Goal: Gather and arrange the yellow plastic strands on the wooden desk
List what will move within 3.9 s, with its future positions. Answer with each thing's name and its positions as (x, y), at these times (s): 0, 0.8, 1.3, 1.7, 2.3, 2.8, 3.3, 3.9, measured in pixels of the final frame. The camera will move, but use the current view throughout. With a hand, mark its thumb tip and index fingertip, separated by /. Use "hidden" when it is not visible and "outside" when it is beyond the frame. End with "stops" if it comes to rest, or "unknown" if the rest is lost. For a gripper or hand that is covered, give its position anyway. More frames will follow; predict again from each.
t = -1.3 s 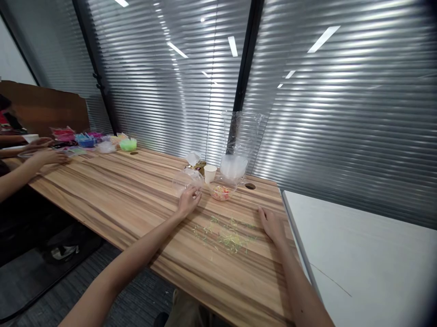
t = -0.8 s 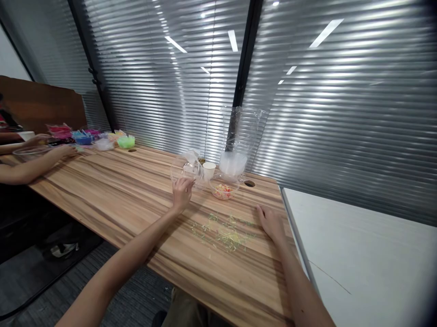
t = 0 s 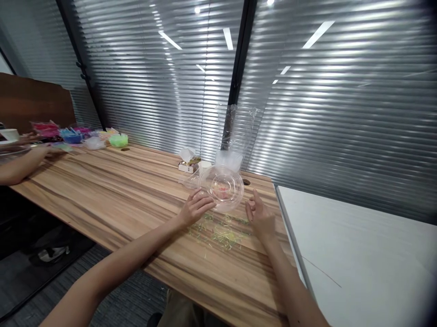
clear plastic bowl: (223, 188) (258, 191) (261, 193) stops
left hand: (207, 206)/(216, 206) (208, 199)/(214, 194) (207, 196)/(210, 194) (213, 213)/(217, 203) (218, 215)/(224, 207) (213, 206)/(213, 207) (220, 226)/(228, 210) (221, 220)/(226, 218)
right hand: (248, 203)/(250, 191) (255, 201)/(255, 197) (259, 204)/(256, 198) (249, 205)/(245, 196) (225, 212)/(224, 203) (226, 207)/(216, 206) (231, 201)/(221, 203) (228, 204)/(223, 205)

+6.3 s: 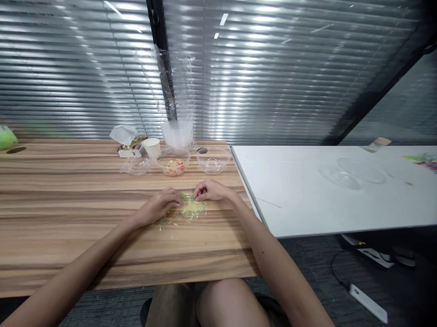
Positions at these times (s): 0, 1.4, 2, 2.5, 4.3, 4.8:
pile of yellow plastic strands: (190, 207) (190, 208) (190, 208) (188, 208) (183, 217) (186, 209)
left hand: (180, 203)/(182, 206) (181, 213)/(182, 220) (179, 205)/(180, 211) (179, 195)/(178, 197) (173, 190)/(175, 192) (168, 194)/(171, 187)
right hand: (196, 201)/(194, 201) (193, 195)/(189, 196) (193, 196)/(191, 195) (194, 200)/(192, 202) (170, 199)/(167, 200) (182, 183)/(182, 178)

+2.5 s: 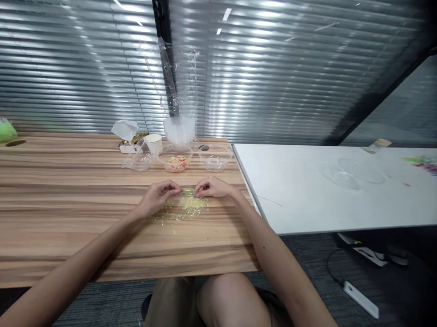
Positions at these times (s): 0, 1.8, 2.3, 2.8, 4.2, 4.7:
pile of yellow plastic strands: (190, 203) (185, 212) (188, 205) (189, 204) (192, 205) (192, 206)
left hand: (182, 190)/(181, 193) (175, 186)/(177, 188) (171, 189)/(173, 183) unknown
right hand: (196, 196)/(194, 198) (172, 195)/(169, 195) (185, 179)/(185, 174) (194, 189)/(192, 189) (194, 199)/(189, 201) (194, 201)/(191, 200)

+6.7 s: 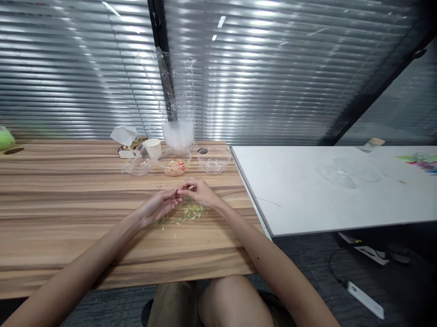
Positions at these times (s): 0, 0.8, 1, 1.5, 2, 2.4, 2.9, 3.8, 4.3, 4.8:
right hand: (178, 192)/(177, 193) (184, 195)/(177, 194) (184, 197)/(176, 195) (187, 206)/(179, 196) (187, 206)/(181, 194) (187, 203)/(180, 192) (188, 201)/(181, 192) (191, 196)/(184, 189) (191, 195)/(184, 190) (195, 191)/(185, 190)

